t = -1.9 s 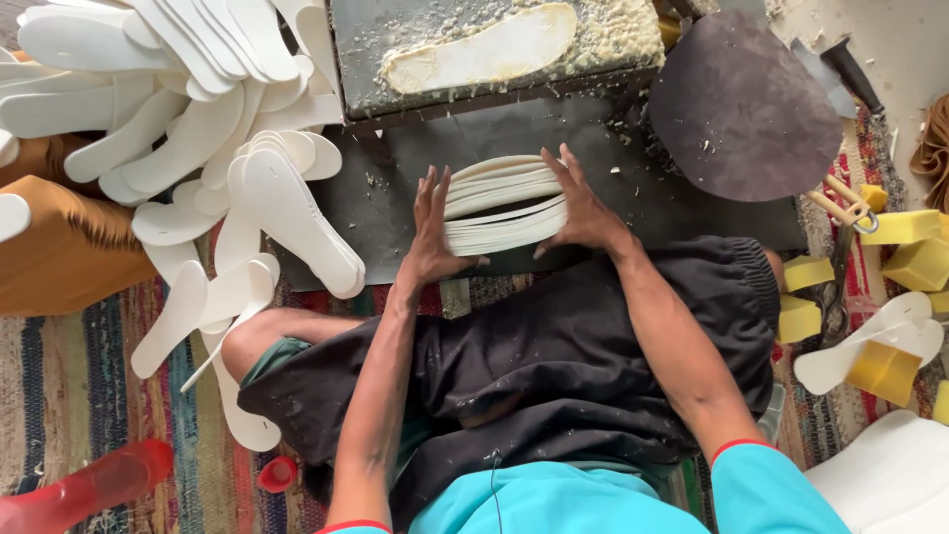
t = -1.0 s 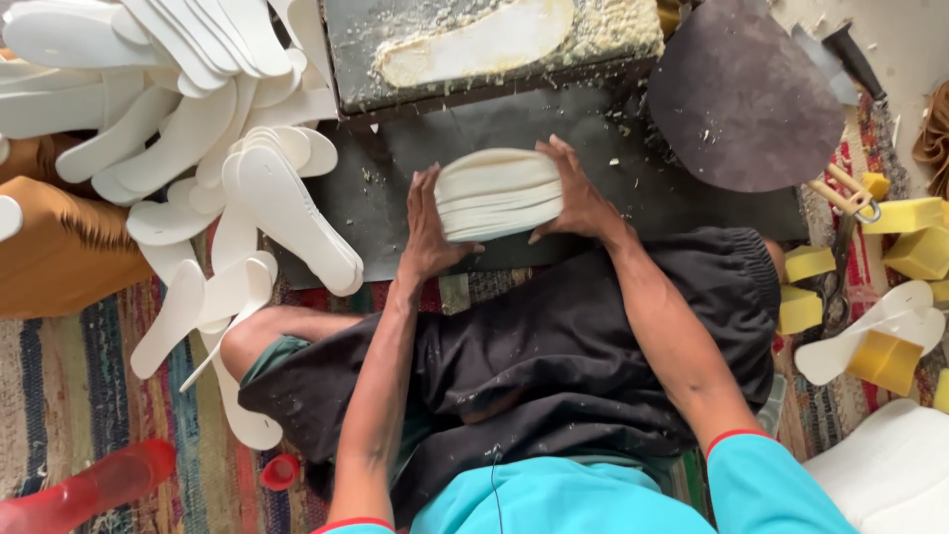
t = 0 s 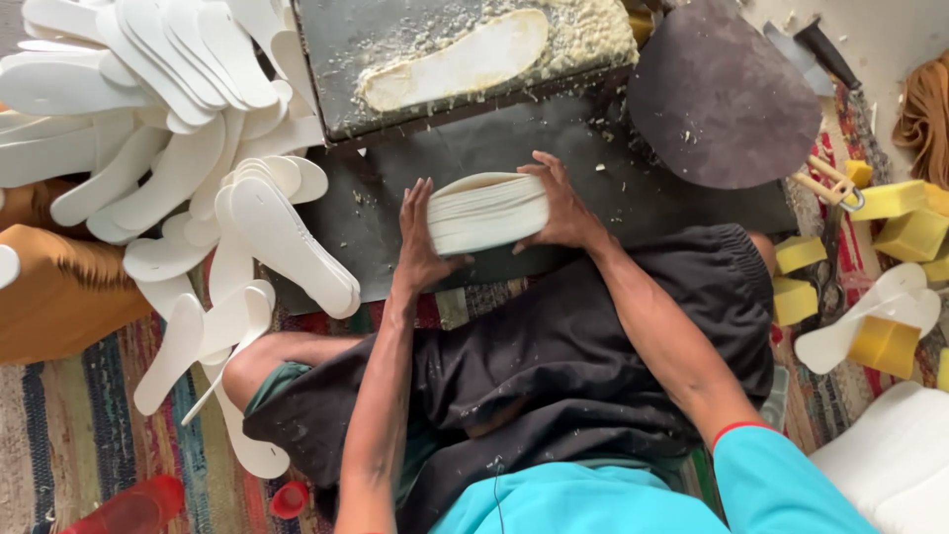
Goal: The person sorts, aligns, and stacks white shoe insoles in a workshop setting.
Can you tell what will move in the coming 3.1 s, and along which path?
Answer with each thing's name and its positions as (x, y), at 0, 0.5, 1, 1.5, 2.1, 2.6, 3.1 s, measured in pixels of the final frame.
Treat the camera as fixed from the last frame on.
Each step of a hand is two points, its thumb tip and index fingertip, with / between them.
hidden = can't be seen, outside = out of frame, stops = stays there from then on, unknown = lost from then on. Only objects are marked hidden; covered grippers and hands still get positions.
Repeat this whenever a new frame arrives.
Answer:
left hand: (471, 257)/(427, 181) (465, 254)/(433, 189) (465, 262)/(440, 196) (472, 260)/(437, 195) (472, 264)/(426, 187) (475, 261)/(435, 187) (471, 259)/(437, 192)

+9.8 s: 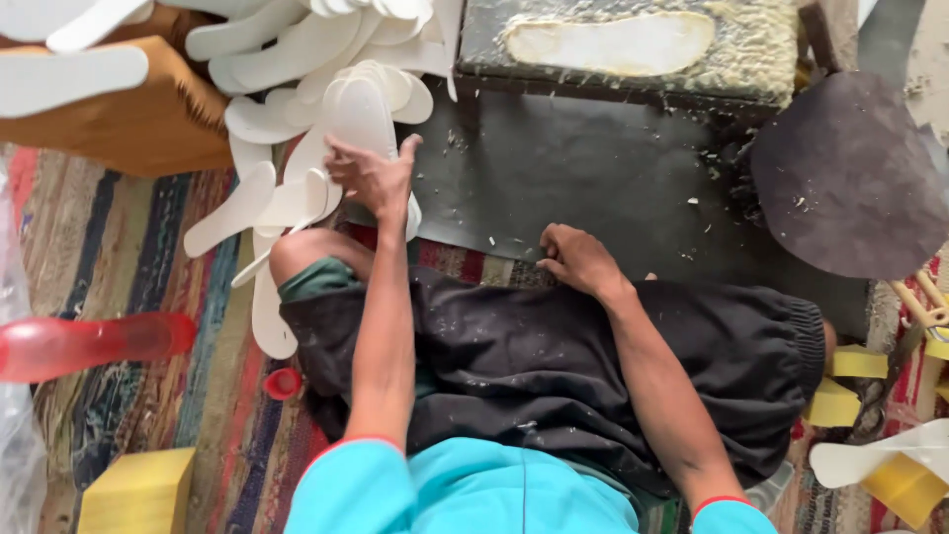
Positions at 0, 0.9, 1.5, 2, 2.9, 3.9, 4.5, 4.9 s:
stack of white insoles: (368, 145) (366, 129) (526, 193) (540, 200) (538, 209) (546, 212) (553, 223) (573, 195)
white insole: (289, 233) (289, 233) (289, 233) (289, 233) (289, 233) (289, 233) (289, 233) (277, 196)
white insole: (307, 156) (307, 156) (307, 156) (307, 156) hidden (308, 135) (344, 152) (344, 152)
few white insoles: (408, 96) (408, 96) (408, 96) (408, 96) (366, 150) hidden hidden hidden
left hand: (409, 140)/(328, 134) (419, 155)/(325, 130) (520, 250)/(509, 196) (450, 169)/(425, 136) (341, 147)/(300, 150) (367, 119)/(357, 104) (478, 184)/(476, 160) (348, 159)/(340, 136)
right hand: (540, 264)/(545, 244) (526, 254)/(533, 237) (547, 222)/(526, 209) (541, 222)/(535, 209) (541, 235)/(538, 214) (540, 214)/(546, 207) (552, 287)/(536, 210) (588, 234)/(557, 188)

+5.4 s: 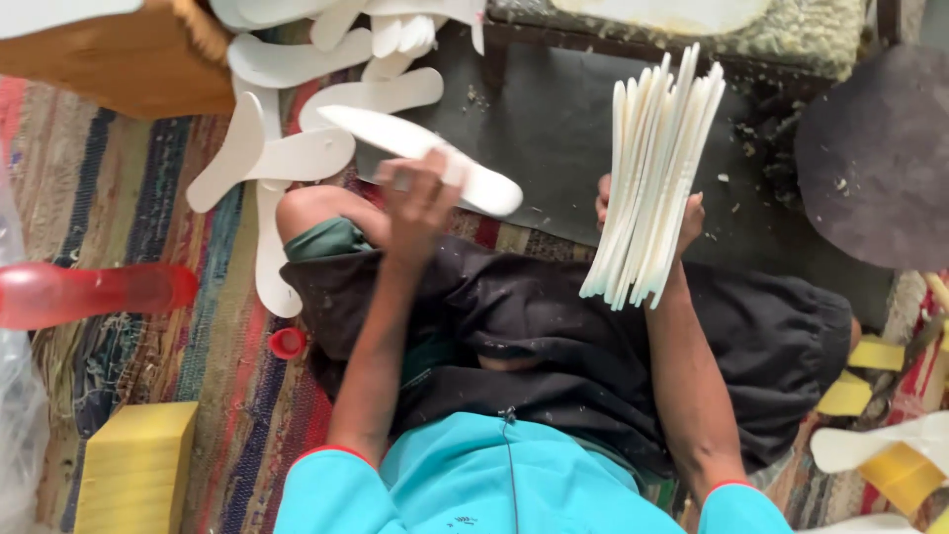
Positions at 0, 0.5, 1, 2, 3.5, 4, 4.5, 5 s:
stack of white insoles: (652, 181) (618, 188) (628, 166) (626, 167) (650, 178) (651, 203) (614, 176) (591, 198)
white insole: (230, 154) (230, 154) (218, 159) (275, 162) hidden hidden hidden hidden
white insole: (300, 156) (300, 156) (300, 156) (319, 160) hidden hidden hidden hidden
white insole: (420, 156) (575, 195) hidden hidden hidden hidden hidden hidden
white insole: (372, 96) (372, 96) (372, 96) (372, 96) (372, 96) (479, 152) hidden hidden
left hand: (446, 185)/(458, 167) (553, 247)/(570, 227) (268, 145)/(223, 105) (341, 170)/(327, 138) (372, 117)/(314, 120) (435, 126)/(414, 96) (462, 43)/(467, 47) outside
right hand: (705, 200)/(624, 170) (654, 212)/(581, 166) (635, 197)/(603, 157) (635, 196)/(602, 160) (660, 216)/(612, 159) (704, 239)/(600, 161) (631, 203)/(587, 174) (603, 189)/(587, 194)

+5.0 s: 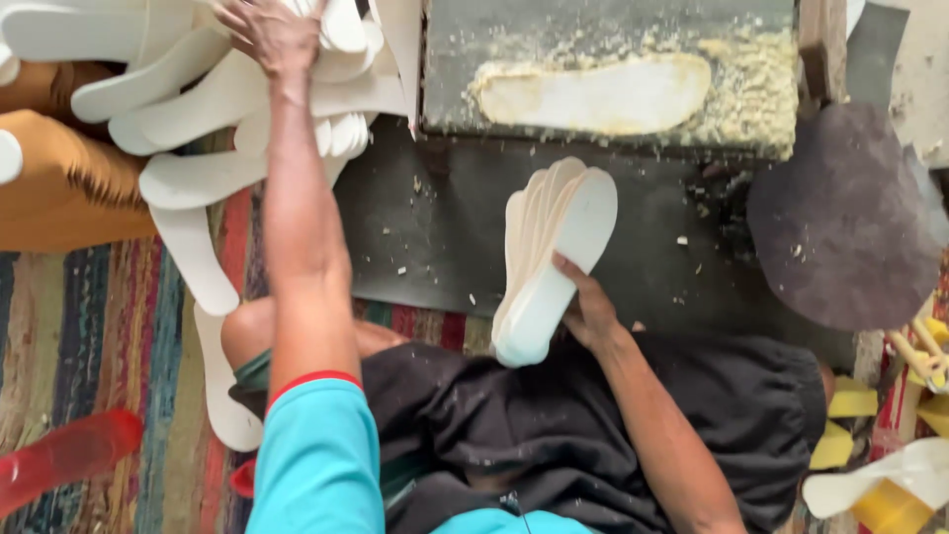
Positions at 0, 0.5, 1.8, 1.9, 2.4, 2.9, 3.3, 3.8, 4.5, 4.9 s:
stack of white insoles: (552, 261) (551, 269) (579, 300) (581, 300) (556, 302) (548, 317) (559, 313) (565, 287) (576, 280) (568, 284)
small bunch of white insoles: hidden (299, 31) (549, 279) (560, 286) (540, 299) (533, 326) hidden hidden hidden hidden
left hand: outside (314, 25)/(255, 5) (556, 374)/(552, 323) (560, 388)/(559, 321) (601, 384)/(540, 298) (596, 443)/(577, 355) (555, 378)/(525, 282) (526, 339)/(560, 240) (531, 355)/(543, 235) (534, 353)/(543, 225)
right hand: (562, 257)/(547, 253) (555, 267)/(543, 265) (568, 302)/(566, 274) (580, 298)/(571, 266) (602, 301)/(572, 267) (560, 411)/(584, 277) (566, 357)/(572, 251) (565, 346)/(600, 241) (598, 346)/(638, 228) (586, 346)/(627, 230)

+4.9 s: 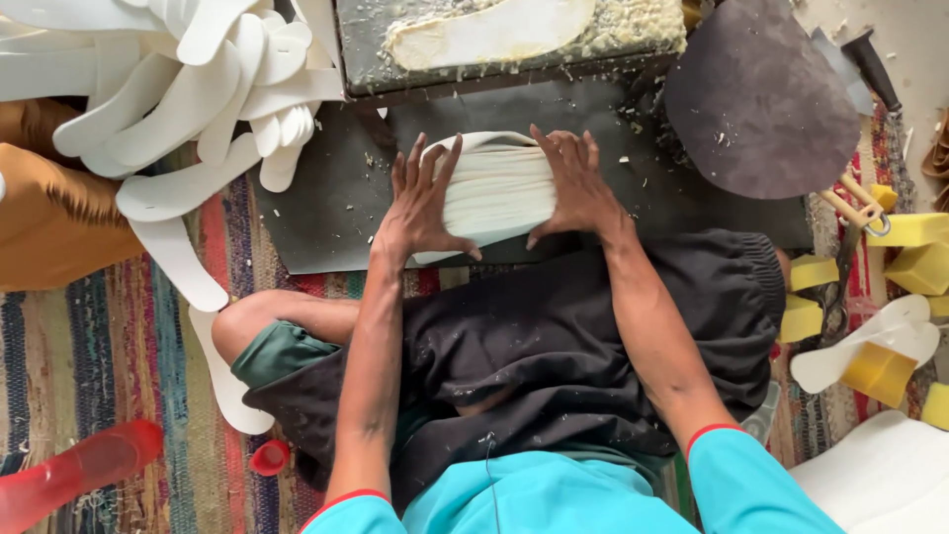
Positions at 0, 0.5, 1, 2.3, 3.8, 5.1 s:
left hand: (480, 265)/(457, 139) (500, 261)/(496, 146) (490, 255)/(481, 146) (494, 246)/(482, 149) (473, 241)/(450, 149) (482, 246)/(445, 146)
right hand: (527, 250)/(537, 131) (532, 260)/(531, 156) (523, 255)/(524, 149) (524, 253)/(537, 138) (539, 246)/(557, 136) (542, 245)/(570, 134)

